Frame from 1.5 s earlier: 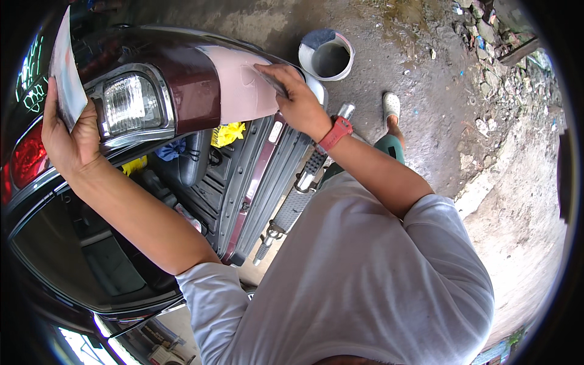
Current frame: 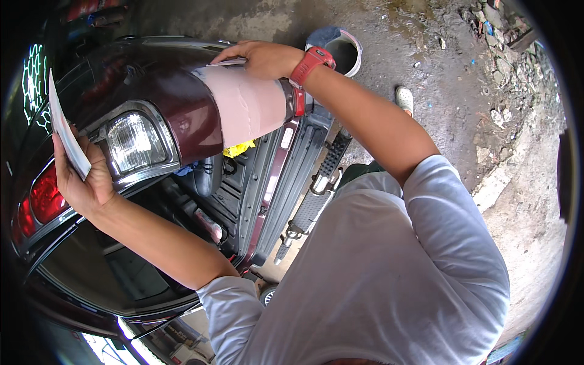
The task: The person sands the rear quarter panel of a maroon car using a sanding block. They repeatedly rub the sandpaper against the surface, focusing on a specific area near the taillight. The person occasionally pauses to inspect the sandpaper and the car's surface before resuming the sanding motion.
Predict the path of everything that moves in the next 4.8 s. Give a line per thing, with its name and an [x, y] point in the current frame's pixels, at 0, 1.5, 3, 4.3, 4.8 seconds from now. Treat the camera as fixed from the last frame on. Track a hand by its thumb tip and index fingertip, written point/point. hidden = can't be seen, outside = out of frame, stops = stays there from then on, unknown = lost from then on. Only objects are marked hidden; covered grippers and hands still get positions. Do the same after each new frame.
metal putty mixing plate with orange spot: [67, 130] [59, 142] [248, 174] [105, 178] [105, 184]
metal putty spreader with pink edge: [230, 62] [242, 103] [298, 195] [256, 97] [241, 78]
left hand: [57, 139]/[64, 126] [52, 152]/[61, 134] [233, 184]/[226, 168] [91, 192]/[84, 177] [92, 198]/[86, 182]
right hand: [246, 70]/[216, 64] [258, 116]/[222, 99] [321, 209]/[291, 205] [273, 112]/[238, 91] [260, 89]/[225, 78]

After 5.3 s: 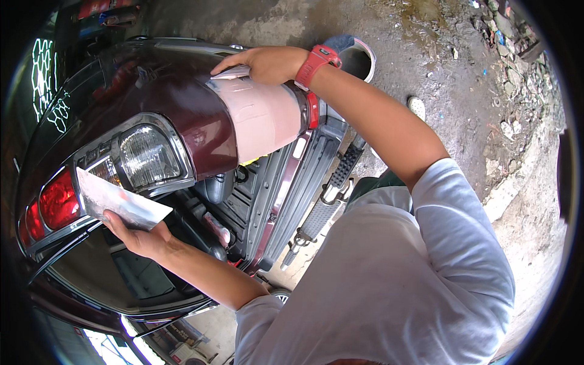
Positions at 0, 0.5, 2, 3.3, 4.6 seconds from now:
metal putty mixing plate with orange spot: [119, 201] [118, 210] [116, 217] [111, 213] [196, 205]
metal putty spreader with pink edge: [232, 72] [233, 71] [245, 94] [265, 139] [311, 181]
left hand: [104, 215]/[98, 199] [102, 219]/[99, 202] [103, 225]/[99, 206] [101, 226]/[97, 202] [180, 220]/[167, 199]
right hand: [256, 77]/[218, 76] [255, 74]/[217, 77] [264, 102]/[225, 97] [273, 159]/[242, 137] [310, 202]/[293, 184]

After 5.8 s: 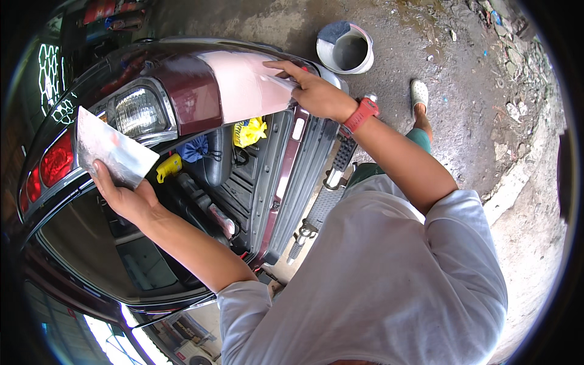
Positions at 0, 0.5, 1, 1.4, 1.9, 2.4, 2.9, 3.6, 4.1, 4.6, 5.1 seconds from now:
metal putty mixing plate with orange spot: [112, 151] [111, 151] [112, 156] [114, 164] [112, 167] [111, 170] [108, 172] [107, 170] [105, 165] [108, 155] [256, 164]
metal putty spreader with pink edge: [282, 80] [269, 110] [240, 47] [225, 55] [215, 51] [231, 63] [242, 82] [253, 108] [253, 122] [259, 142] [294, 178]
left hand: [97, 162]/[93, 148] [96, 161]/[96, 146] [97, 163]/[96, 153] [98, 170]/[98, 161] [97, 173]/[98, 164] [96, 177]/[98, 164] [94, 176]/[97, 162] [92, 175]/[95, 158] [92, 173]/[94, 155] [97, 165]/[97, 152] [245, 172]/[244, 163]
right hand: [297, 94]/[266, 70] [276, 129]/[254, 98] [260, 54]/[227, 43] [243, 56]/[209, 57] [237, 49]/[203, 56] [253, 68]/[214, 66] [256, 99]/[224, 79] [264, 128]/[230, 106] [259, 143]/[230, 122] [268, 161]/[237, 147] [310, 199]/[277, 196]

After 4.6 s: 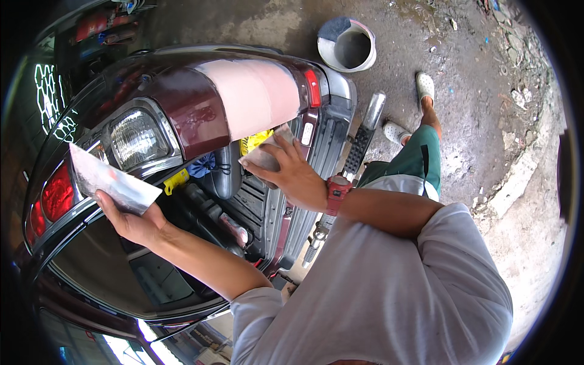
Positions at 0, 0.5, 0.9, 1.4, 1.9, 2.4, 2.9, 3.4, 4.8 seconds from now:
metal putty mixing plate with orange spot: [109, 182] [269, 177] [309, 185] [318, 187] [308, 187] [293, 195] [312, 161] [366, 100] [393, 145]
metal putty spreader with pink edge: [270, 154] [311, 192] [288, 51] [227, 58] [282, 99] [300, 120] [375, 121] [448, 102] [403, 70]
left hand: [100, 195]/[98, 179] [257, 187]/[255, 177] [293, 184]/[293, 171] [302, 187]/[302, 175] [295, 189]/[296, 180] [281, 197]/[283, 186] [301, 164]/[306, 153] [352, 94]/[341, 74] [353, 156]/[348, 131]
right hand: [281, 173]/[247, 162] [328, 212]/[295, 213] [307, 61]/[282, 47] [246, 51]/[230, 56] [303, 118]/[271, 98] [313, 143]/[286, 122] [374, 123]/[370, 101] [444, 132]/[445, 106] [397, 71]/[365, 59]

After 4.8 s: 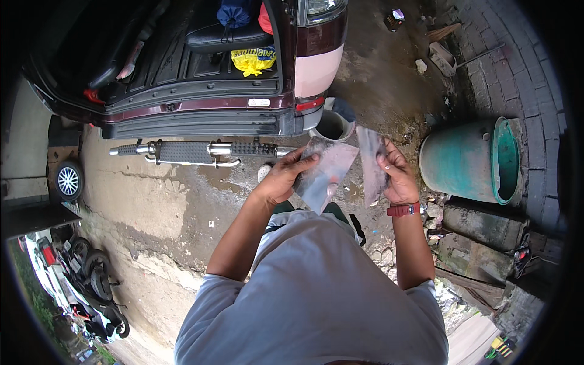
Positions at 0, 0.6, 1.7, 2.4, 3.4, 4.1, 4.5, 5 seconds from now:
metal putty mixing plate with orange spot: [324, 172] [288, 148] [284, 145] [198, 118] [197, 110] [199, 108] stops
metal putty spreader with pink edge: [370, 164] [344, 166] [345, 157] [300, 127] [283, 80] [288, 77] [288, 87] [283, 86]
left hand: [311, 148]/[316, 139] [276, 147]/[277, 138] [273, 142]/[271, 136] [189, 113]/[198, 110] [191, 100]/[198, 100] [193, 99]/[201, 98] unknown
right hand: [371, 161]/[368, 142] [355, 187]/[323, 176] [334, 182]/[325, 161] [307, 127]/[315, 120] [272, 68]/[293, 68] [278, 64]/[299, 64] [277, 76]/[298, 75] [271, 79]/[293, 78]

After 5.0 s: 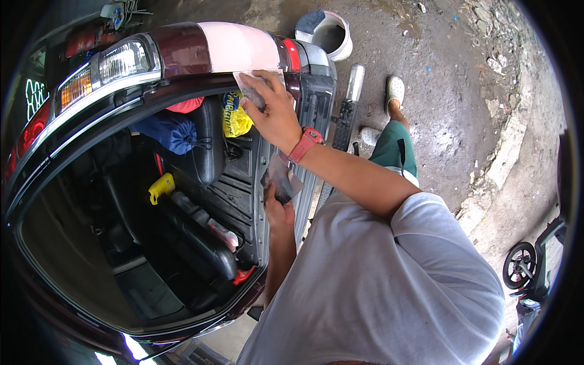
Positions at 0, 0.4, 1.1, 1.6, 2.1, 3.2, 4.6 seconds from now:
metal putty spreader with pink edge: [256, 89] [259, 85] [262, 88] [256, 87] [266, 87] [278, 82] [294, 78]
right hand: [247, 103]/[247, 78] [245, 98]/[247, 74] [253, 101]/[253, 76] [244, 101]/[246, 75] [253, 100]/[257, 75] [268, 94]/[272, 70] [287, 81]/[291, 73]

